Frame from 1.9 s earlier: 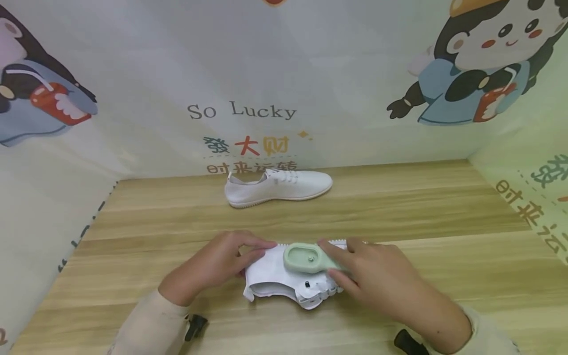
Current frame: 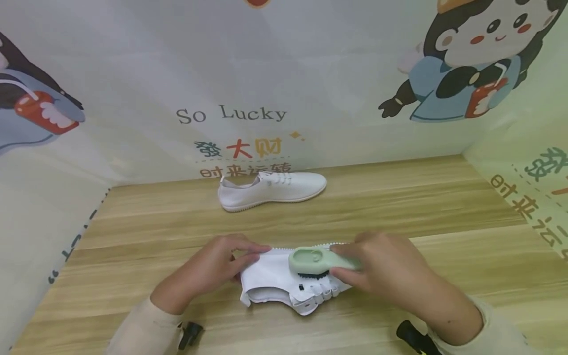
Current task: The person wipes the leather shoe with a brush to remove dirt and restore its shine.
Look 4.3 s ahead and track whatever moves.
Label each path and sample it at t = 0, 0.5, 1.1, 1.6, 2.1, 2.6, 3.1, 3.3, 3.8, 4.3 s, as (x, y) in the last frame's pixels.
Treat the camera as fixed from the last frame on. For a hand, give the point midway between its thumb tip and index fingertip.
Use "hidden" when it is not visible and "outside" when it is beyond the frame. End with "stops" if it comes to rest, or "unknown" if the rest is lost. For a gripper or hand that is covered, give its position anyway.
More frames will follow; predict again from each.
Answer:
pale green shoe brush: (321, 261) (294, 269) (331, 253) (346, 250) (311, 260) (323, 252) (356, 245) (342, 246) (315, 248) (331, 245)
right hand: (321, 255) (296, 262) (330, 250) (342, 246) (311, 256) (322, 249) (349, 242) (337, 242) (315, 245) (328, 242)

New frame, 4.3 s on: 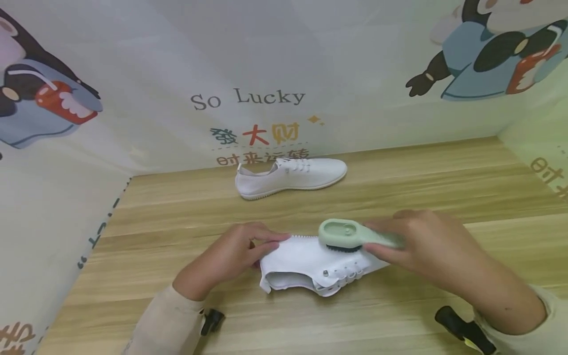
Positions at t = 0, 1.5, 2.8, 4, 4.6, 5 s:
white lace-up shoe: (321, 262) (327, 250) (394, 196) (409, 188) stops
pale green shoe brush: (354, 236) (345, 227) (392, 211) (374, 259) (371, 257) (372, 253)
left hand: (277, 237) (281, 244) (331, 212) (295, 171) (277, 172) (267, 182)
right hand: (350, 233) (347, 225) (389, 210) (373, 256) (369, 250) (371, 250)

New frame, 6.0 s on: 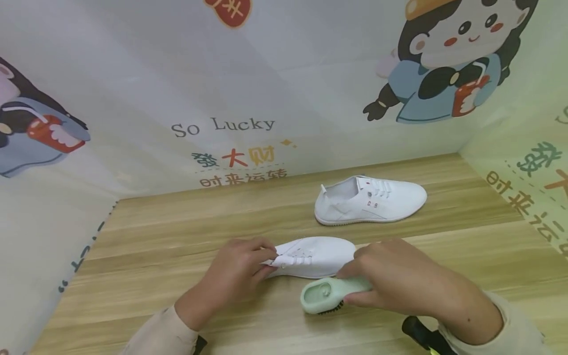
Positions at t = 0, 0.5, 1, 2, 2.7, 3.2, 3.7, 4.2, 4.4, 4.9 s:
white lace-up shoe: (300, 258) (314, 257) (308, 259) (307, 265) (305, 254) (309, 253) (308, 252) (309, 259) stops
pale green shoe brush: (332, 293) (334, 292) (333, 290) (318, 281) (302, 258) (295, 255) (291, 253) (334, 245) (350, 243) (329, 255)
left hand: (271, 259) (282, 250) (259, 266) (264, 283) (259, 251) (268, 257) stops
right hand: (333, 288) (334, 288) (333, 287) (317, 275) (303, 253) (297, 253) (293, 250) (332, 245) (345, 241) (327, 251)

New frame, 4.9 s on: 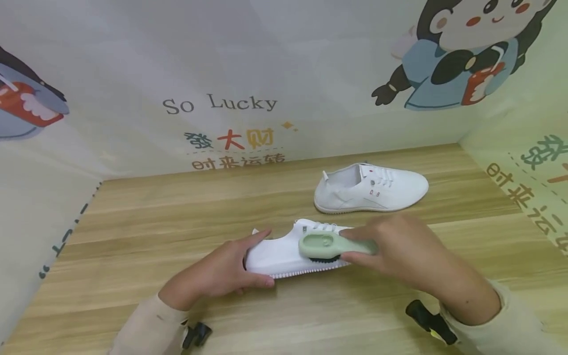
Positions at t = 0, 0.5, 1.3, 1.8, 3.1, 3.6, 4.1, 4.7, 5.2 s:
pale green shoe brush: (332, 247) (293, 253) (312, 248) (340, 238) (284, 257) (326, 248) (369, 235) (345, 245) (287, 254)
right hand: (330, 243) (300, 247) (315, 244) (341, 235) (291, 255) (328, 246) (369, 236) (346, 241) (292, 249)

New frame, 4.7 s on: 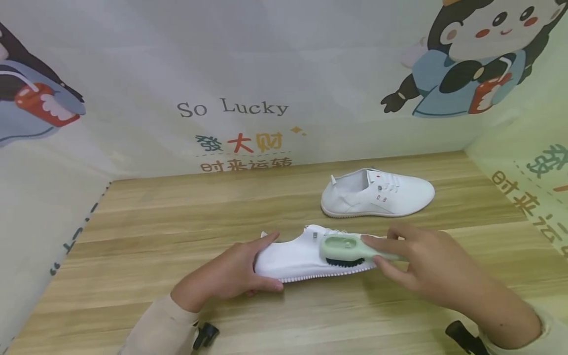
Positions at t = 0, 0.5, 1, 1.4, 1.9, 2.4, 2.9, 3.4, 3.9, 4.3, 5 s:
pale green shoe brush: (353, 248) (296, 255) (310, 254) (357, 242) (374, 230) (383, 225) (382, 241) (368, 243) (381, 239) (369, 247) (380, 235)
left hand: (275, 252) (274, 250) (274, 250) (274, 248) (274, 247) (266, 234) (263, 240) (262, 253) stops
right hand: (355, 245) (302, 251) (313, 249) (359, 239) (377, 227) (382, 225) (382, 243) (364, 245) (375, 237) (364, 251) (373, 235)

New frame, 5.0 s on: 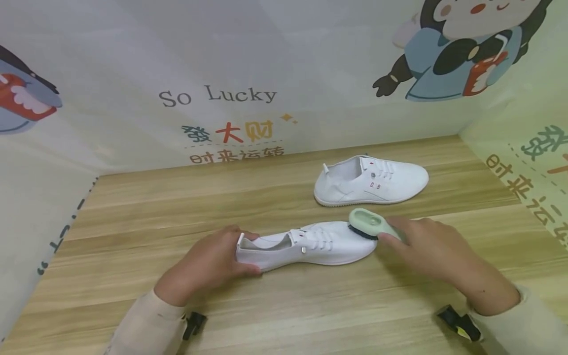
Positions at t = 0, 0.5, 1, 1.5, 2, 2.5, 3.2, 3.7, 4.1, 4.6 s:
pale green shoe brush: (374, 225) (358, 238) (373, 226) (359, 234) (377, 236) (356, 233) (373, 230) (357, 229) (372, 223) (365, 235)
right hand: (366, 224) (353, 239) (365, 225) (354, 232) (369, 235) (356, 229) (370, 224) (358, 229) (368, 225) (362, 232)

